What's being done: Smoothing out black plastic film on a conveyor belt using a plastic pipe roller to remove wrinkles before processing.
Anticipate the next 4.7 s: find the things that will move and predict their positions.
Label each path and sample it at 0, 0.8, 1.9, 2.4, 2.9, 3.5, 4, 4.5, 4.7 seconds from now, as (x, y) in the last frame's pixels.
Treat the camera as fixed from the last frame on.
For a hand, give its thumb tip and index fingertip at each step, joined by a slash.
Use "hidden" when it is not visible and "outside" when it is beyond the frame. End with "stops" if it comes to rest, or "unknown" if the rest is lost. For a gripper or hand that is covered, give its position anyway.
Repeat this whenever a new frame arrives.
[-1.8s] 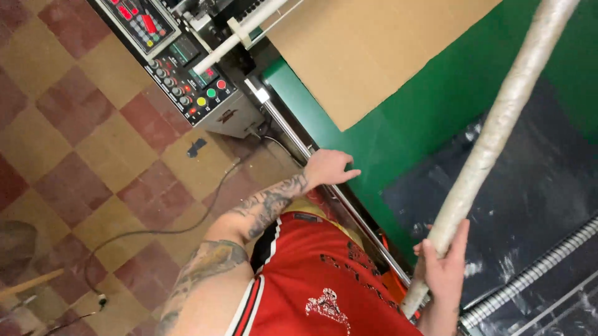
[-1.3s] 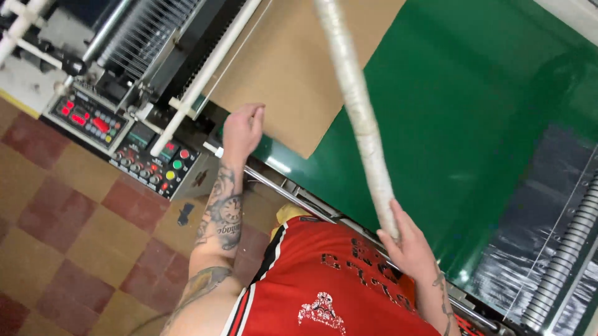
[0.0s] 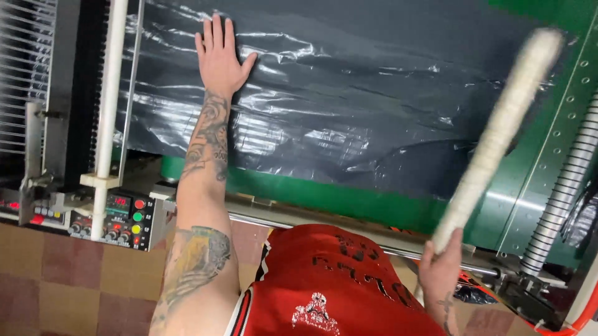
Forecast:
white wrapped plastic pipe: (488, 157) (475, 179) (360, 138) (495, 201) (462, 178) (322, 146) (482, 215) (468, 222) (410, 221)
black plastic film sheet: (336, 93) (321, 96) (364, 114) (340, 128) (355, 178) (355, 178) (335, 159) (329, 153) (329, 153)
left hand: (257, 51)/(229, 19) (256, 55)/(229, 25) (272, 58)/(254, 36) (288, 58)/(271, 54) (193, 91)/(182, 72) (180, 74)/(174, 53) unknown
right hand: (429, 243)/(458, 230) (451, 225)/(475, 211) (367, 231)/(376, 204) (464, 245)/(484, 230) (428, 252)/(447, 237) (329, 217)/(339, 186) (456, 248)/(476, 233) (448, 245)/(470, 235) (391, 270)/(407, 253)

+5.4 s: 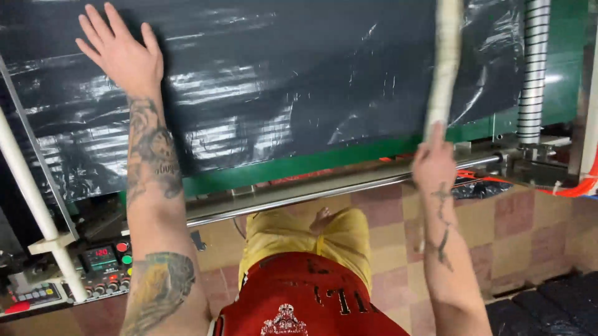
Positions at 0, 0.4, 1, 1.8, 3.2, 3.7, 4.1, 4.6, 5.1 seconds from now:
white wrapped plastic pipe: (443, 84) (468, 78) (230, 139) (462, 122) (344, 164) (470, 121) (413, 108) (94, 144) (450, 98)
black plastic film sheet: (271, 79) (271, 85) (320, 81) (254, 83) (274, 79) (271, 73) (268, 75) (265, 79) (249, 91)
left hand: (143, 24)/(110, 7) (178, 95)/(156, 81) (142, 188)/(135, 178) (235, 70)/(221, 55) (209, 210)/(205, 224) (124, 49)/(73, 26) unknown
right hand: (422, 145)/(437, 122) (446, 131)/(464, 108) (317, 198)/(313, 179) (428, 179)/(447, 157) (323, 178)/(335, 159) (442, 177)/(459, 155) (397, 203)/(413, 180) (215, 210)/(193, 192) (429, 162)/(443, 140)

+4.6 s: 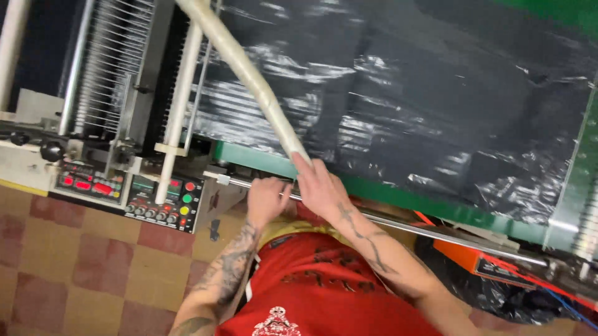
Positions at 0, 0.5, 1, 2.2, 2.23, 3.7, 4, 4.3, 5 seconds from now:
white wrapped plastic pipe: (262, 96) (520, 185) (524, 181) (534, 191) (539, 192) (420, 192) (508, 185) (520, 179) (250, 129)
black plastic film sheet: (392, 103) (387, 102) (384, 88) (362, 109) (362, 109) (362, 109) (359, 114) (380, 121) (376, 120)
left hand: (292, 188)/(282, 192) (290, 116)/(282, 110) (334, 55)/(314, 30) (272, 174)/(261, 184) (271, 173)/(261, 184) (277, 171)/(264, 180) (311, 88)/(291, 62) (311, 87)/(296, 73) (289, 185)/(278, 196)
right hand: (304, 180)/(298, 158) (481, 233)/(501, 218) (476, 228)/(498, 216) (506, 216)/(526, 202) (508, 216)/(528, 202) (411, 191)/(422, 175) (481, 213)/(501, 196) (483, 214)/(505, 202) (301, 200)/(292, 184)

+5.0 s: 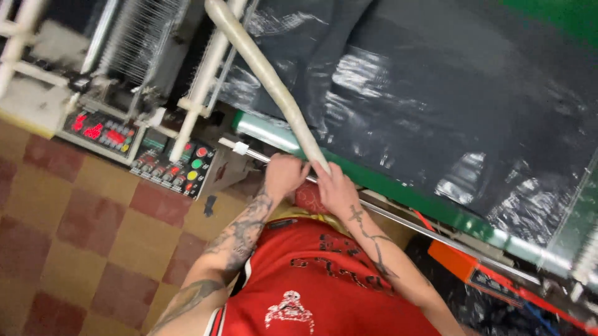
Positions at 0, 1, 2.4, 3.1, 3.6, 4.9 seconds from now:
white wrapped plastic pipe: (283, 101) (522, 191) (378, 109) (306, 104) (272, 91) (295, 80)
black plastic film sheet: (411, 112) (400, 97) (409, 101) (409, 101) (409, 101) hidden
left hand: (310, 164)/(297, 173) (353, 53)/(339, 22) (370, 152)/(368, 146) (312, 148)/(295, 137) (288, 140)/(268, 127) (293, 134)/(278, 114)
right hand: (321, 180)/(315, 163) (479, 222)/(503, 213) (380, 195)/(395, 182) (435, 220)/(434, 219) (448, 219)/(446, 208) (537, 135)/(576, 135)

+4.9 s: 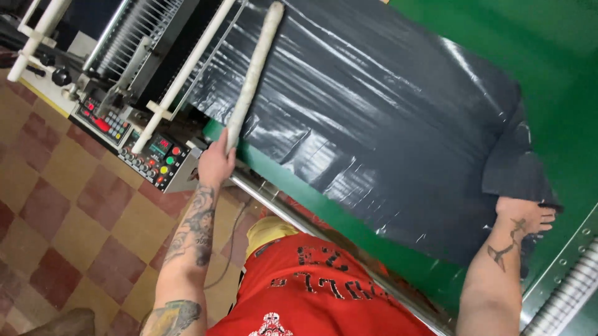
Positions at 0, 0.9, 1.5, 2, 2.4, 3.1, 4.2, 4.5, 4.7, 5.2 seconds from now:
white wrapped plastic pipe: (244, 101) (246, 101) (209, 88) (233, 99) (244, 96) (214, 91) (249, 94) (242, 88) (216, 93) (224, 93)
black plastic film sheet: (369, 121) (380, 133) (355, 141) (375, 119) (383, 128) (378, 136) (393, 130) (385, 134) (374, 135) (374, 135)
left hand: (233, 149)/(225, 129) (233, 148)/(224, 128) (221, 152)/(204, 133) (228, 151)/(217, 131) (231, 149)/(223, 129) (220, 154)/(203, 135) (232, 145)/(225, 126) (225, 148)/(216, 129) (218, 149)/(204, 130) (218, 150)/(207, 132)
right hand: (503, 199)/(546, 207) (520, 159)/(550, 159) (290, 154)/(296, 135) (450, 136)/(461, 138) (505, 177)/(545, 187) (331, 134)/(338, 119) (513, 175)/(549, 185) (506, 165)/(534, 172) (330, 135)/(344, 121) (311, 83)/(321, 74)

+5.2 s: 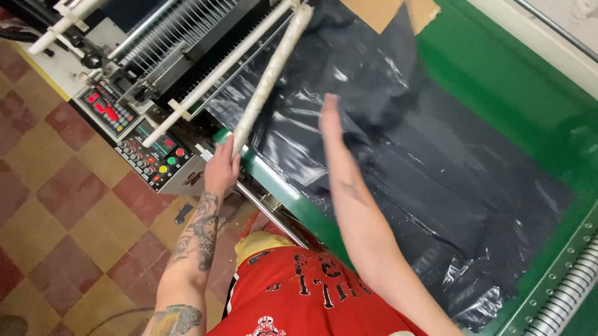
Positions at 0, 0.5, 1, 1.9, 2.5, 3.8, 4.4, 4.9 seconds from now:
white wrapped plastic pipe: (259, 101) (276, 108) (276, 110) (252, 103) (266, 103) (258, 107) (261, 104) (249, 94)
right hand: (331, 107)/(340, 100) (494, 221)/(522, 236) (532, 215)/(554, 232) (438, 197)/(481, 211) (473, 303)/(491, 308) (491, 258)/(515, 277) (431, 218)/(444, 221) (261, 111)/(278, 102)

